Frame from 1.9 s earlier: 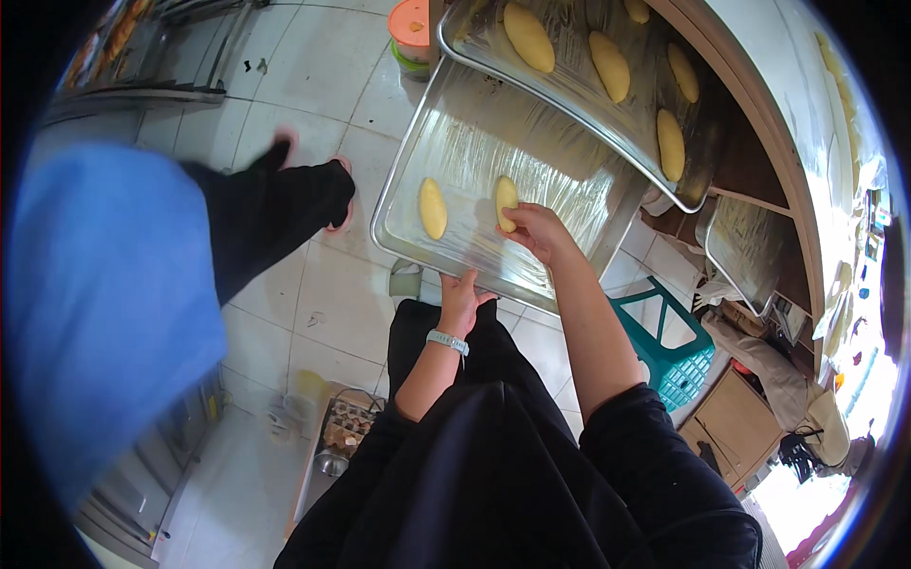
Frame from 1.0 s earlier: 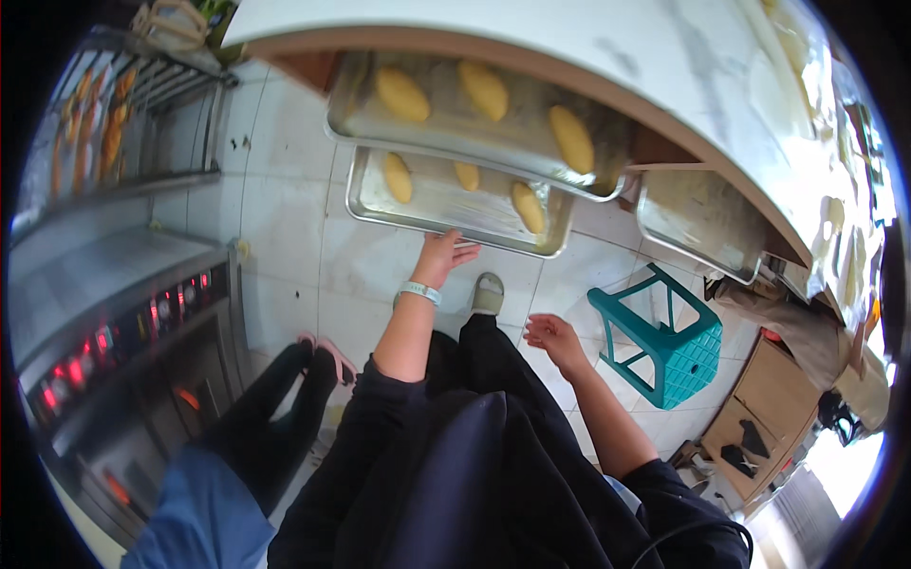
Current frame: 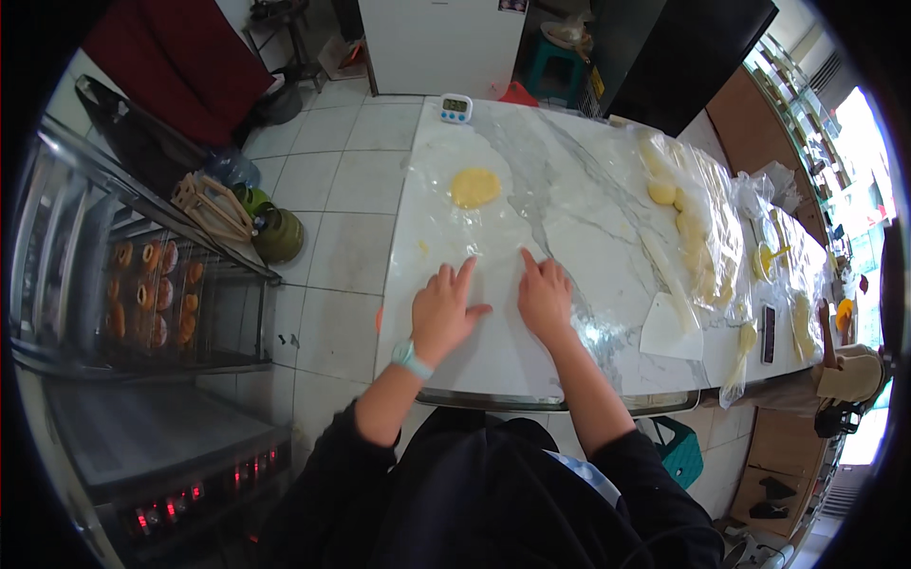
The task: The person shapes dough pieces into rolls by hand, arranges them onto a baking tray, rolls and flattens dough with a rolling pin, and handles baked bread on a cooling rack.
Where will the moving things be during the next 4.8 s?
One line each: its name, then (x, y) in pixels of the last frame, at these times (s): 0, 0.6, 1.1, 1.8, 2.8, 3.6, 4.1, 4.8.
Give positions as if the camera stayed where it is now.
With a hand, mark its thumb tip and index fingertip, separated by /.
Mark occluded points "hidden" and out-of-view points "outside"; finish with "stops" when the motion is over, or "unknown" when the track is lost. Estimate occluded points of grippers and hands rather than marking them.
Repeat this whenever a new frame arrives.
yellow dough piece: (474, 188) (464, 194) (471, 215) (539, 321) (544, 327) (552, 326) (524, 323) (505, 322)
clear plastic sheet: (470, 199) (518, 139) (523, 213) hidden hidden hidden hidden hidden
left hand: (484, 291)/(477, 273) (474, 131)/(472, 110) (457, 226)/(456, 208) (520, 341)/(524, 301) (530, 321)/(537, 307) (536, 325)/(535, 307) (503, 316)/(504, 303) (497, 321)/(497, 311)
right hand: (525, 279)/(528, 253) (467, 188)/(473, 171) (482, 238)/(476, 221) (538, 346)/(541, 302) (551, 321)/(550, 310) (563, 326)/(560, 311) (529, 318)/(526, 310) (512, 315)/(513, 310)

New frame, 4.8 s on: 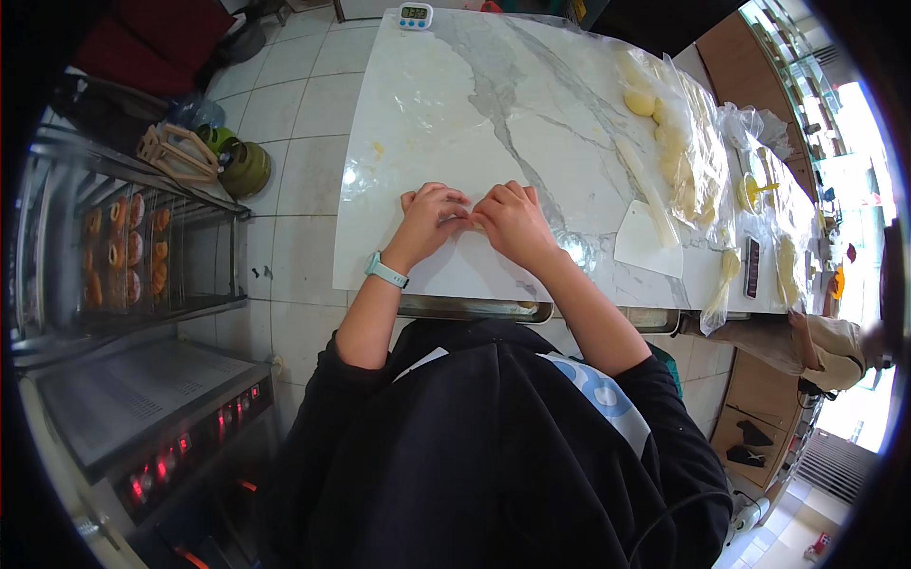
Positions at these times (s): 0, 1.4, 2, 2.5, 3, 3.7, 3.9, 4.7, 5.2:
yellow dough piece: (468, 218) (497, 218) (511, 226) (507, 224) (509, 225) (496, 226) (492, 222) (500, 227) (507, 226)
left hand: (465, 223)/(464, 213) (497, 221)/(496, 214) (504, 219)/(503, 215) (513, 225)/(513, 210) (517, 226)/(516, 219) (488, 216)/(485, 214) (487, 212)/(485, 212) (508, 232)/(507, 209) (517, 238)/(520, 212)
right hand: (479, 216)/(480, 210) (514, 216)/(511, 213) (520, 223)/(519, 218) (529, 224)/(526, 219) (533, 230)/(529, 217) (508, 225)/(507, 216) (505, 218)/(504, 215) (518, 220)/(520, 216) (525, 226)/(528, 221)

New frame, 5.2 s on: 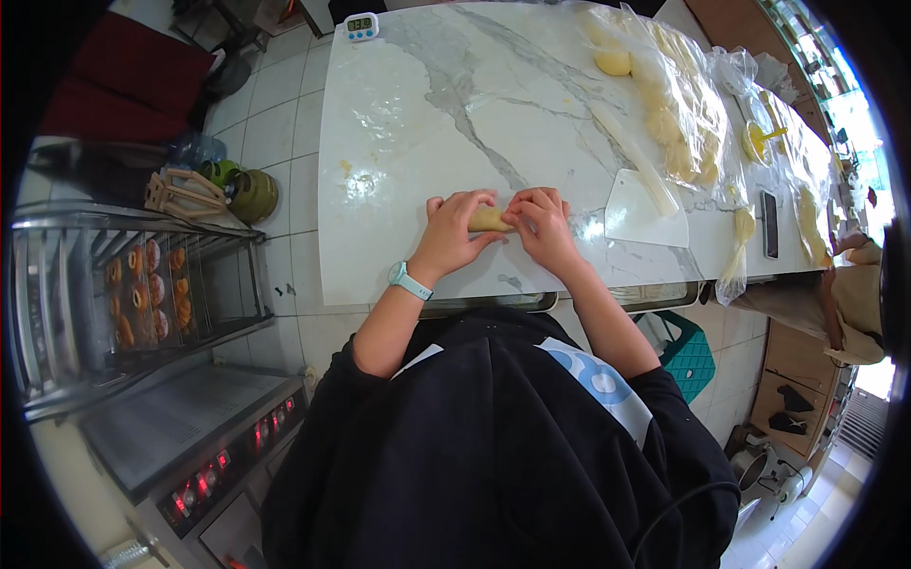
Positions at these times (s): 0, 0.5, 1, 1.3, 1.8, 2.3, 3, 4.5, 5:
yellow dough piece: (487, 219) (494, 221) (495, 222) (496, 223) (479, 216) (464, 223) (476, 221) (485, 223) (487, 220)
left hand: (498, 229)/(496, 202) (501, 229)/(504, 210) (502, 228)/(505, 217) (502, 229)/(504, 219) (472, 225)/(463, 192) (449, 213)/(449, 212) (449, 209)/(446, 208) (481, 234)/(476, 207) (490, 234)/(489, 201)
right hand: (507, 215)/(510, 210) (514, 216)/(514, 211) (516, 221)/(516, 214) (519, 209)/(517, 203) (525, 217)/(509, 206) (466, 213)/(469, 210) (477, 207)/(482, 203) (495, 203)/(499, 199) (502, 205)/(503, 201)

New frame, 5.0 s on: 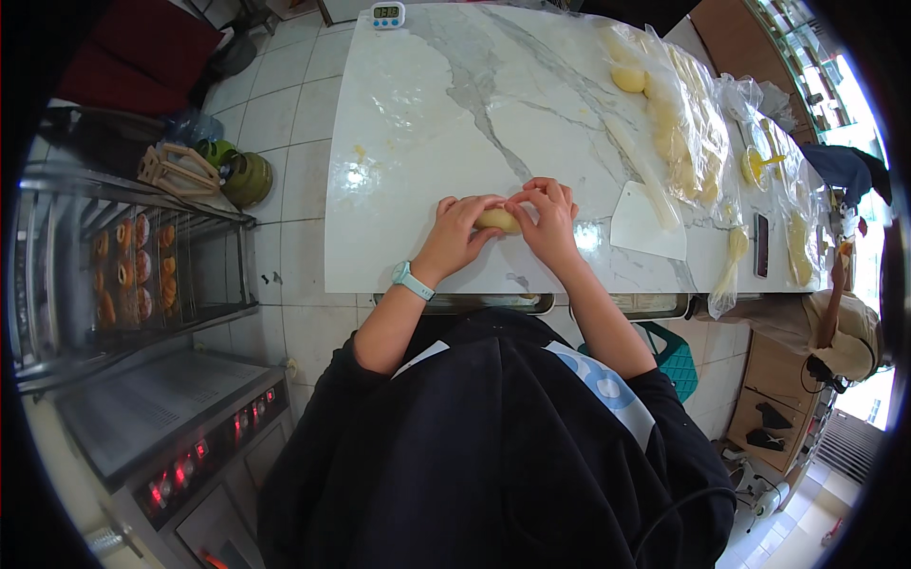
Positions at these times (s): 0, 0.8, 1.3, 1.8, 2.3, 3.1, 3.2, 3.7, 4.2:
left hand: (499, 233)/(501, 200) (497, 232)/(504, 208) (507, 228)/(510, 194) (512, 238)/(514, 217) (510, 235)/(516, 218) (512, 233)/(516, 208) (493, 221)/(493, 193) (458, 209)/(461, 203) (463, 197)/(465, 192)
right hand: (513, 205)/(514, 201) (526, 212)/(529, 207) (514, 217)/(519, 211) (524, 216)/(529, 212) (527, 215)/(530, 209) (538, 232)/(531, 222) (533, 231)/(530, 224) (532, 228)/(529, 223) (527, 208)/(525, 206)

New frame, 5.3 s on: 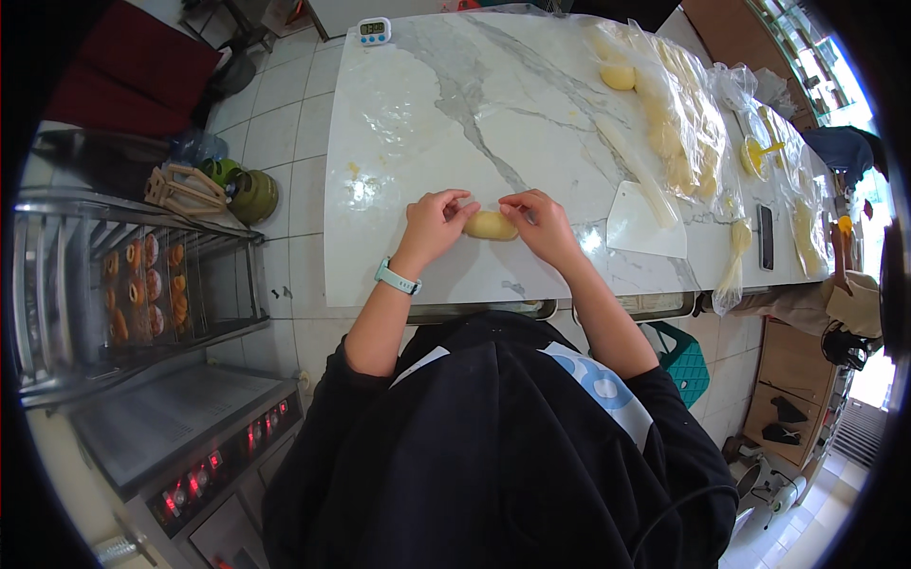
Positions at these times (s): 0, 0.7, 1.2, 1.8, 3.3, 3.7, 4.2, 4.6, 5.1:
left hand: (476, 204)/(467, 206) (478, 216)/(468, 213) (470, 214)/(464, 214) (467, 209)/(464, 206) (472, 239)/(475, 216) (453, 241)/(453, 213) (469, 236)/(470, 211) (460, 238)/(464, 211) (473, 226)/(477, 205)
right hand: (505, 206)/(504, 201) (512, 217)/(513, 210) (501, 223)/(499, 218) (514, 211)/(513, 202) (489, 246)/(486, 215) (501, 246)/(502, 207) (488, 250)/(486, 214) (504, 251)/(499, 209) (485, 233)/(488, 209)

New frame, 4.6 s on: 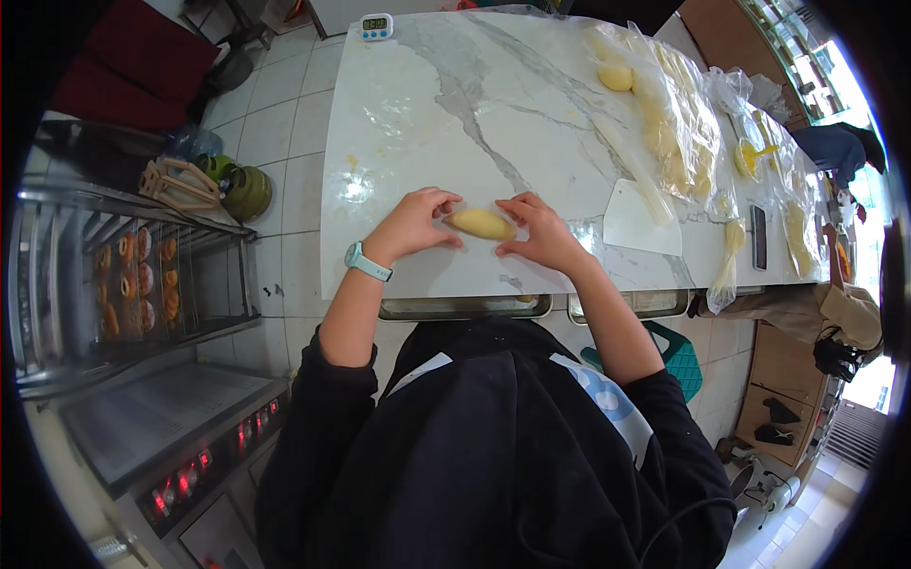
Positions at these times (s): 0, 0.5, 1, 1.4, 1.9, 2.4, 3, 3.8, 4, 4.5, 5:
metal baking tray: hidden hidden hidden hidden (463, 306) (459, 305) (463, 337) stops
yellow dough piece: (481, 223) (484, 218) (476, 232) (500, 292) (548, 391) (545, 383) (503, 354) (504, 324) stops
left hand: (457, 233)/(461, 206) (470, 222)/(474, 201) (468, 236)/(467, 217) (469, 284)/(505, 259) (477, 359)/(470, 354) (435, 276)/(424, 272) (453, 383)/(447, 374) (451, 403)/(448, 395) stops
right hand: (501, 247)/(496, 205) (482, 229)/(486, 205) (482, 249)/(475, 215) (506, 293)/(490, 274) (546, 393)/(538, 382) (545, 385)/(540, 374) (497, 354)/(496, 342) (496, 327)/(505, 314) (495, 328)/(507, 314) (508, 336)/(521, 322) (503, 377)/(514, 358)

